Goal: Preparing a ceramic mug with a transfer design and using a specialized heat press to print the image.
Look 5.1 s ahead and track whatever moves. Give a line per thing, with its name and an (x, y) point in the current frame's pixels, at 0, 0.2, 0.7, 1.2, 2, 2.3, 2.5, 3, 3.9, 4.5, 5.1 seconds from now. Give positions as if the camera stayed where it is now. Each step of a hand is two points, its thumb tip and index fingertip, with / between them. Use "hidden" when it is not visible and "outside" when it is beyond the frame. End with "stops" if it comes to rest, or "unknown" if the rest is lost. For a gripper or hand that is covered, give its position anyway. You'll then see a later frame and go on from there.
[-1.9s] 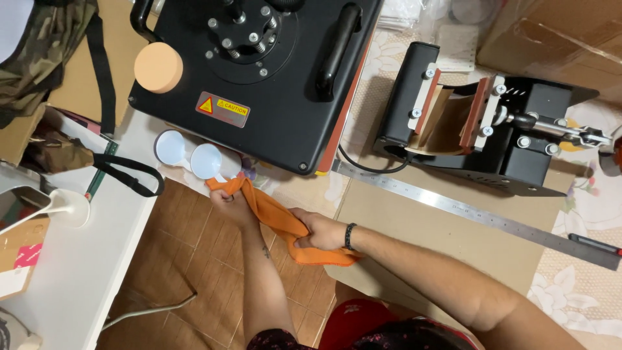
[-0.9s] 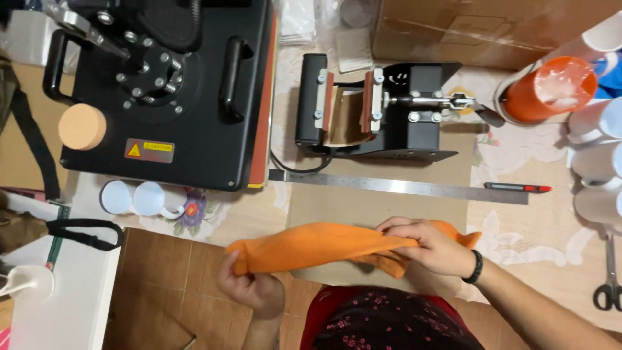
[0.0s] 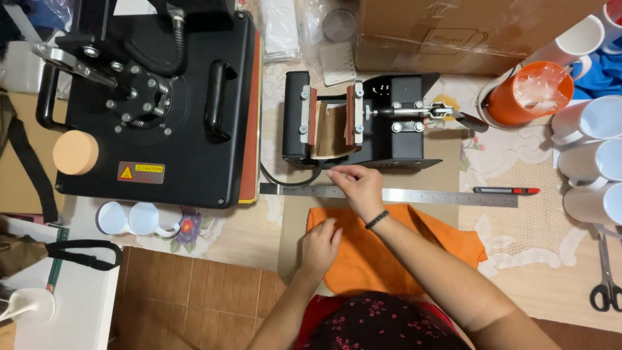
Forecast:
brown heat-resistant sheet: (331, 131) (330, 130) (327, 129) (328, 141) (526, 157) (427, 223) (417, 248) (405, 222) (387, 172) (396, 198) (397, 196)
left hand: (340, 229)/(335, 221) (335, 226)/(332, 219) (332, 228)/(332, 218) (333, 228)/(331, 214) (349, 205)/(345, 207) (366, 237)/(411, 218) (334, 199)/(389, 230) (380, 212)/(382, 196) (322, 171)/(318, 167) (339, 195)/(331, 172) (348, 192)/(339, 178)
right hand: (328, 174)/(332, 169) (316, 165)/(324, 159) (313, 158)/(320, 153) (336, 174)/(339, 171) (582, 195)/(587, 196) (456, 271)/(459, 265) (428, 325)/(423, 309) (451, 310)/(441, 289) (433, 197)/(433, 199) (450, 206)/(448, 206) (453, 198)/(452, 199)

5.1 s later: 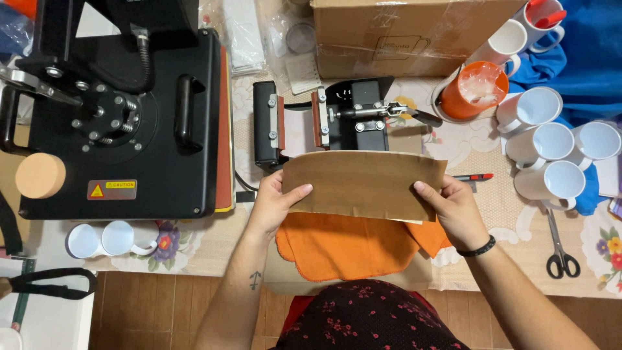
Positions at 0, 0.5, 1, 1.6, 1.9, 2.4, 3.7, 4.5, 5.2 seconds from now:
brown heat-resistant sheet: (363, 185) (372, 190) (375, 216) (369, 216) (368, 216) (367, 217) (393, 201) (362, 217) (359, 217)
white ceramic mug with transfer design: (551, 182) (551, 182) (551, 182) (549, 182) (548, 181) (546, 181) (371, 220) (378, 222) (376, 220)
left hand: (317, 185)/(309, 174) (330, 191)/(325, 181) (344, 221)/(340, 211) (329, 219)/(332, 219) (323, 218)/(322, 212) (322, 218)/(321, 212) (352, 223)/(348, 213) (358, 219)/(350, 203) (365, 217)/(361, 196)
right hand: (413, 183)/(413, 185) (421, 186)/(420, 189) (470, 190)/(474, 186) (548, 196)/(578, 196) (538, 206)/(544, 209) (554, 202)/(554, 206) (379, 207)/(383, 222) (376, 210)/(381, 223) (378, 206)/(378, 220)

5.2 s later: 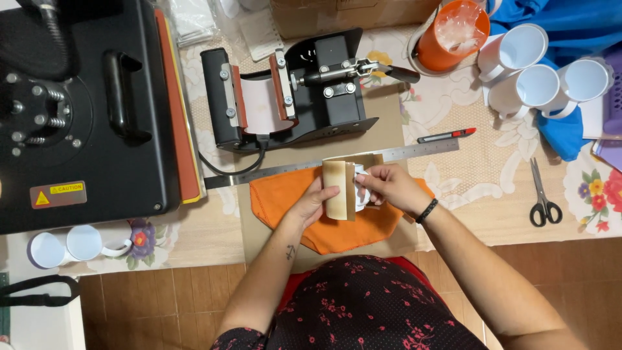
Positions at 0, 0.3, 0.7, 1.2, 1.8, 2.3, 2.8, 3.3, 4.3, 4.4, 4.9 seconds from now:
brown heat-resistant sheet: (339, 189) (329, 192) (330, 201) (334, 201) (344, 184) (349, 182) (351, 182) (352, 178) (347, 170) stops
white ceramic mug with transfer design: (358, 189) (347, 196) (346, 209) (349, 209) (349, 197) (352, 191) (354, 191) (352, 189) (360, 177) (360, 174) (342, 172)
left hand: (345, 188)/(341, 166) (327, 187)/(342, 183) (329, 193)/(348, 196) (334, 190)/(348, 180) (334, 192)/(332, 185) (351, 205)/(348, 196) (350, 205)/(349, 198) (353, 202)/(347, 195) (353, 199)/(340, 199) (348, 196)/(339, 199) (332, 183)/(310, 187)
right hand: (356, 176)/(358, 190) (401, 153)/(392, 135) (367, 204)/(360, 191) (363, 215)/(364, 205) (361, 204)/(362, 196) (362, 200)/(365, 195) (363, 199)/(365, 192) (367, 196)/(369, 186) (366, 195)/(371, 186) (366, 195)/(373, 188) (385, 233)/(421, 164)

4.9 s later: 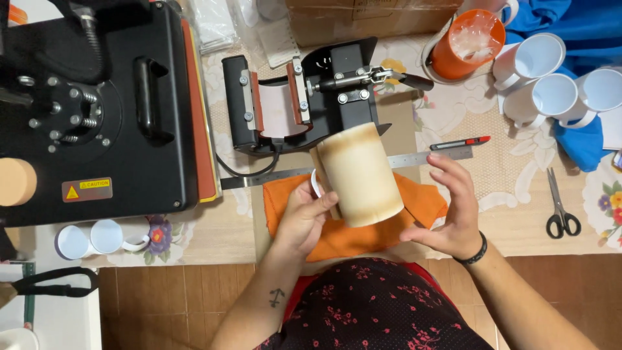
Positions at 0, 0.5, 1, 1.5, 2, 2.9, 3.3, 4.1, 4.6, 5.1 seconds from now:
brown heat-resistant sheet: (359, 175) (356, 162) (353, 161) (345, 154) (340, 193) (289, 168) (293, 159) (295, 149) (291, 135) (286, 112)
white ceramic mug with transfer design: (356, 177) (354, 166) (351, 164) (346, 191) (361, 226) (279, 170) (283, 161) (283, 148) (281, 134) (275, 108)
left hand: (346, 188)/(324, 191) (334, 179)/(336, 176) (338, 177)/(331, 183) (326, 216)/(310, 226) (328, 238)/(318, 251) (291, 187)/(276, 190) (296, 173)/(280, 172) (296, 159)/(279, 158) (291, 149)/(275, 145) (284, 128)/(270, 121)
right hand: (397, 238)/(434, 171) (393, 185)/(393, 172) (398, 179)/(395, 170) (357, 229)/(370, 148) (352, 232)/(345, 179) (384, 190)/(378, 148) (394, 183)/(387, 150) (391, 177)/(384, 147) (396, 179)/(390, 150) (403, 172)/(399, 146)

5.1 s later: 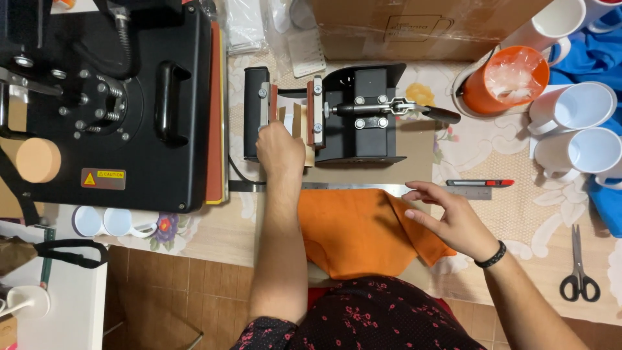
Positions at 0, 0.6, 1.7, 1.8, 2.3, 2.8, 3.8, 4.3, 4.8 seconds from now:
brown heat-resistant sheet: (299, 128) (302, 105) (297, 105) (297, 105) (298, 102) (298, 103) (299, 104) (293, 136) (293, 136)
white ceramic mug with transfer design: (290, 123) (292, 104) (288, 103) (288, 103) (288, 101) (289, 100) (289, 102) (282, 122) (282, 122)
black mug press lever handle: (442, 115) (442, 115) (450, 111) (456, 110) (488, 93) (493, 88) (452, 78) (409, 75) (348, 80)
left hand: (295, 144)/(283, 136) (294, 125)/(286, 120) (289, 121)/(281, 108) (291, 122)/(282, 109) (288, 123)/(278, 101) (287, 122)/(276, 93) (279, 122)/(282, 108) (284, 104)/(282, 101) (284, 107)/(278, 99)
right hand: (408, 213)/(408, 184) (434, 140)/(430, 139) (445, 101)/(443, 109) (449, 100)/(450, 110) (464, 90)/(496, 88) (458, 87)/(509, 76) (416, 86)/(460, 76) (394, 92)/(418, 74) (368, 93)/(364, 90)

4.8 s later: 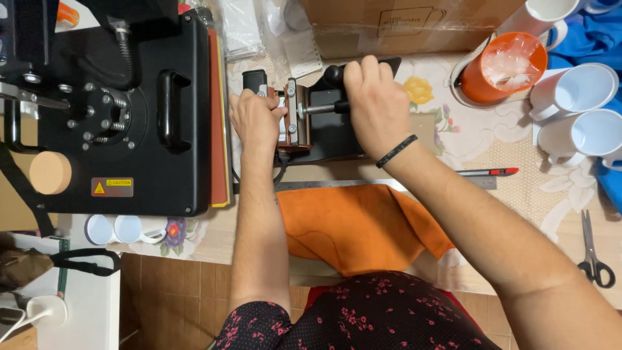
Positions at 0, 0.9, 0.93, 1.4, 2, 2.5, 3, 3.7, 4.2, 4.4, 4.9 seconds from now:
black mug press lever handle: (342, 75) (332, 86) (331, 87) (326, 94) (338, 94) (336, 97) (337, 97) stops
left hand: (283, 107)/(277, 99) (328, 69)/(325, 53) (336, 73)/(332, 56) (357, 96)/(347, 50) (324, 100)/(327, 98) (319, 97)/(323, 103) (319, 98)/(318, 101) stops
right hand: (363, 86)/(358, 84) (337, 96)/(332, 91) (337, 96)/(332, 90) (346, 140)/(348, 103) (402, 242)/(403, 212) (408, 248)/(399, 218) stops

